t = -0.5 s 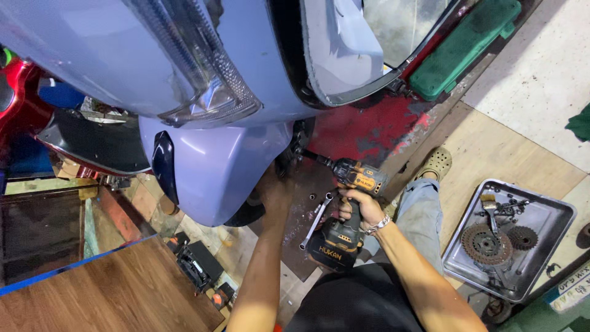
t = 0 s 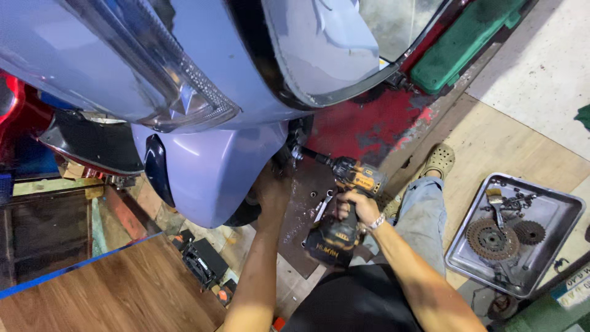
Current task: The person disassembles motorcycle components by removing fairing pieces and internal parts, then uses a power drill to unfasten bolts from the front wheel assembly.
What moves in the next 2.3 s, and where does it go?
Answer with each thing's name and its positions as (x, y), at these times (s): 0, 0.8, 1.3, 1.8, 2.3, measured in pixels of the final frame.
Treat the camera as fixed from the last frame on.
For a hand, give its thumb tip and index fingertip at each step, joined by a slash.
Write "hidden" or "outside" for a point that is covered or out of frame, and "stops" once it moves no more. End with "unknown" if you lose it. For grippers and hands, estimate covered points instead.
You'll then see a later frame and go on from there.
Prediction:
left hand: (293, 161)/(274, 150) (302, 153)/(306, 147) (313, 174)/(311, 175) (307, 160)/(306, 168) (299, 159)/(303, 162)

